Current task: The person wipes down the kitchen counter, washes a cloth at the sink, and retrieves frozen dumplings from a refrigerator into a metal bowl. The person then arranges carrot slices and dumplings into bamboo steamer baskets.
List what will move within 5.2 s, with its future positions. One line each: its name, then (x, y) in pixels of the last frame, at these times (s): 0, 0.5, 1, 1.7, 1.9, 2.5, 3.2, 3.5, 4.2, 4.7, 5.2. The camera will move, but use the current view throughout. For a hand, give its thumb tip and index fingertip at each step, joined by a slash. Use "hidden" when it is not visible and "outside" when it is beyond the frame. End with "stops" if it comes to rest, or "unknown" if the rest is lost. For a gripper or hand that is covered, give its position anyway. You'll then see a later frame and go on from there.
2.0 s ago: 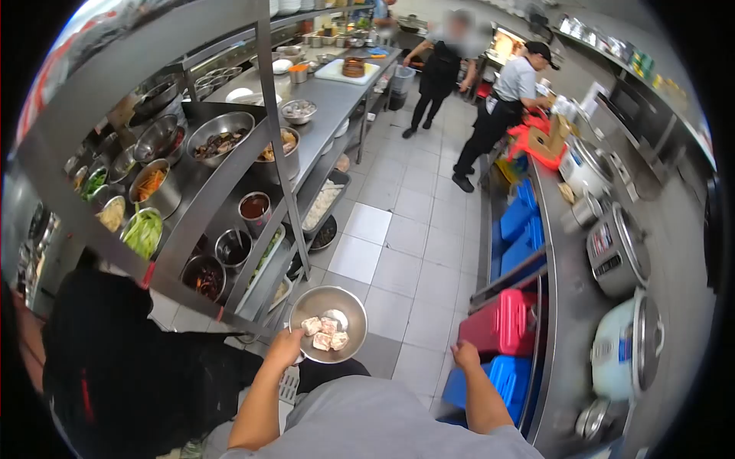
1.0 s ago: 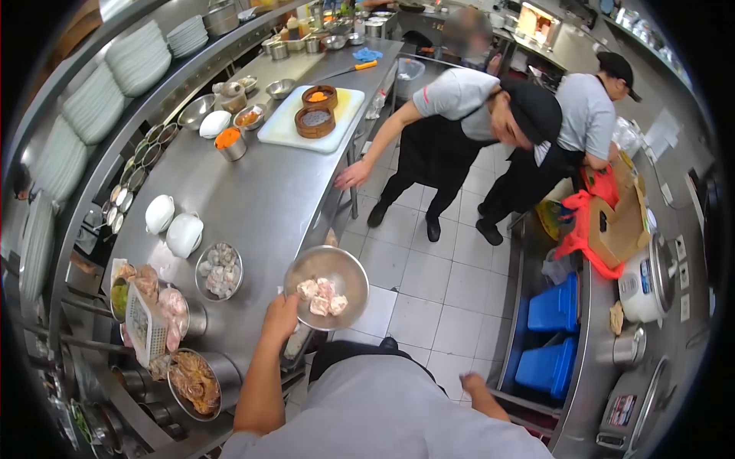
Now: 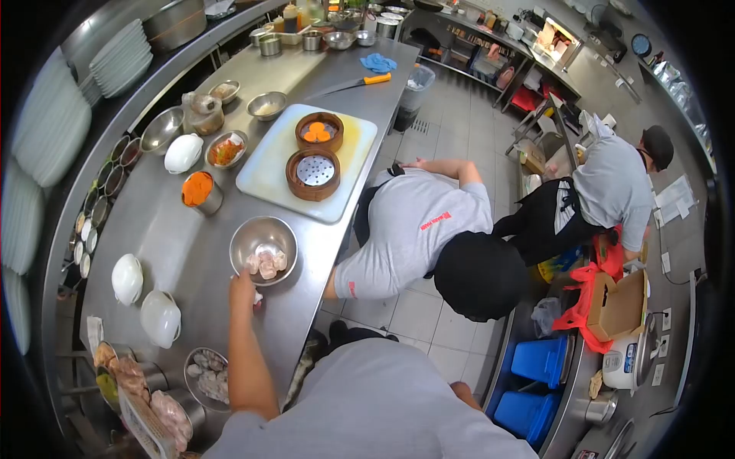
metal mixing bowl: (263, 250) (264, 249) (261, 250) (259, 251) (260, 250) (262, 250) (262, 256) (261, 257) (325, 219) (380, 138) (364, 99)
left hand: (245, 265)/(251, 273) (257, 264)/(261, 271) (261, 270)/(253, 274) (265, 276)/(250, 279) (265, 274)/(256, 279) (267, 275)/(258, 279) (255, 281)/(253, 281) (262, 282)/(261, 284) (312, 234)/(305, 230) (353, 132)/(348, 137) (321, 122)/(319, 118)
right hand: (444, 380)/(450, 387) (455, 368)/(459, 373) (459, 368)/(464, 374) (459, 367)/(464, 372) (458, 367)/(463, 373) (456, 368)/(463, 372) (459, 366)/(463, 371) (463, 364)/(468, 369) (447, 286)/(449, 272) (400, 157)/(403, 142) (373, 106)/(379, 100)

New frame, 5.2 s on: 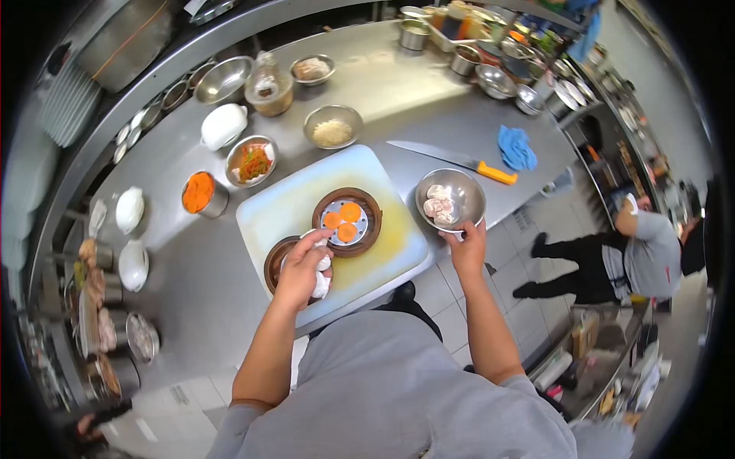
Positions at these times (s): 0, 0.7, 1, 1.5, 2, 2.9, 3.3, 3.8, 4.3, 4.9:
metal mixing bowl: (450, 201) (434, 172) stops
white dumpling: hidden hidden hidden (485, 252) (440, 243) (350, 210) (357, 209) (356, 208) (348, 209) (349, 209)
white dumpling: hidden hidden hidden (465, 271) (325, 239) (311, 246) (334, 220) (325, 219) stops
white dumpling: hidden hidden hidden (462, 283) (322, 272) hidden hidden hidden hidden (341, 238)
left hand: (323, 247)/(331, 231) (352, 254)/(350, 241) (452, 237)/(453, 231) (497, 254)/(495, 245) (335, 223)/(340, 230) (325, 247)/(312, 232) (338, 228)/(335, 208) (330, 230)/(321, 204) (334, 222)/(322, 209) (346, 244)/(340, 223)
right hand: (444, 231)/(457, 229) (514, 236)/(518, 229) (501, 252)/(500, 233) (496, 260)/(489, 237) (442, 249)/(440, 227) (353, 220)/(353, 197) (365, 226)/(368, 198) (365, 217)/(361, 195) (361, 221)/(350, 197) (354, 235)/(346, 221)

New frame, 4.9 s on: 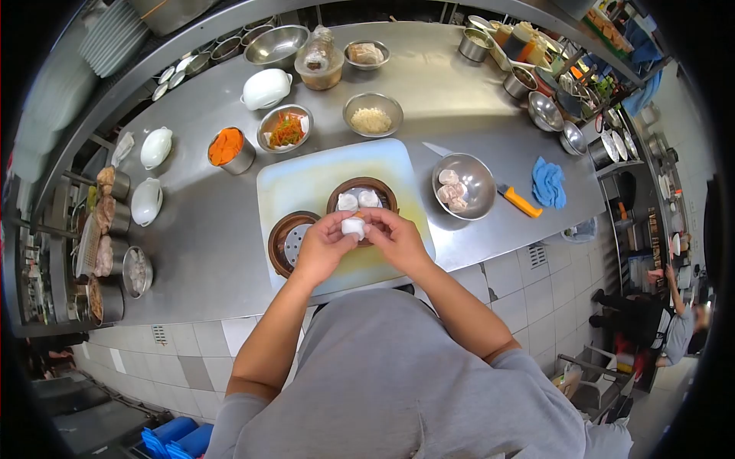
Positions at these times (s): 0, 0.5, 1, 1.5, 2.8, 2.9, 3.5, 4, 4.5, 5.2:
pink meat dumpling: hidden hidden hidden hidden (304, 242) (296, 240) (293, 235) stops
pink meat dumpling: hidden hidden hidden hidden (244, 274) (242, 275) (286, 253) (306, 248) (308, 234) (308, 234)
pink meat dumpling: hidden hidden hidden hidden (261, 294) (259, 294) (265, 259) (272, 268) (287, 251) (287, 251)
pink meat dumpling: hidden hidden hidden hidden (446, 194) (446, 194) (446, 194) (446, 194) (446, 194) (374, 204)
left hand: (355, 234)/(355, 212) (360, 227)/(360, 208) (344, 229)/(345, 221) (345, 248)/(343, 237) (245, 263)/(249, 262) (242, 265)/(246, 265) (258, 256)/(265, 246) (282, 269)/(274, 257) (293, 260)/(281, 253) (291, 259)/(278, 252)
right hand: (365, 227)/(361, 212) (382, 236)/(382, 225) (451, 195)/(455, 179) (458, 194)/(461, 175) (308, 249)/(300, 231) (301, 250)/(293, 234) (285, 268)/(276, 237) (310, 259)/(303, 234) (326, 229)/(324, 194) (376, 212)/(381, 191)

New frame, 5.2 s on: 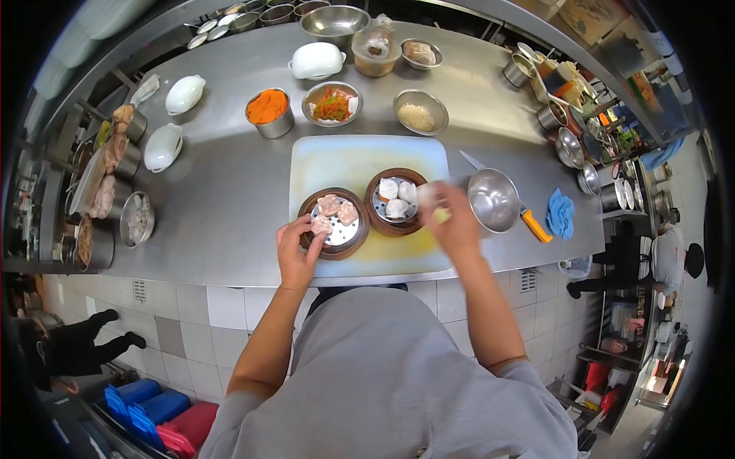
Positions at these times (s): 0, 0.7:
pink meat dumpling: (428, 196) (340, 231)
right hand: (424, 205)/(435, 186) (344, 253)/(350, 231)

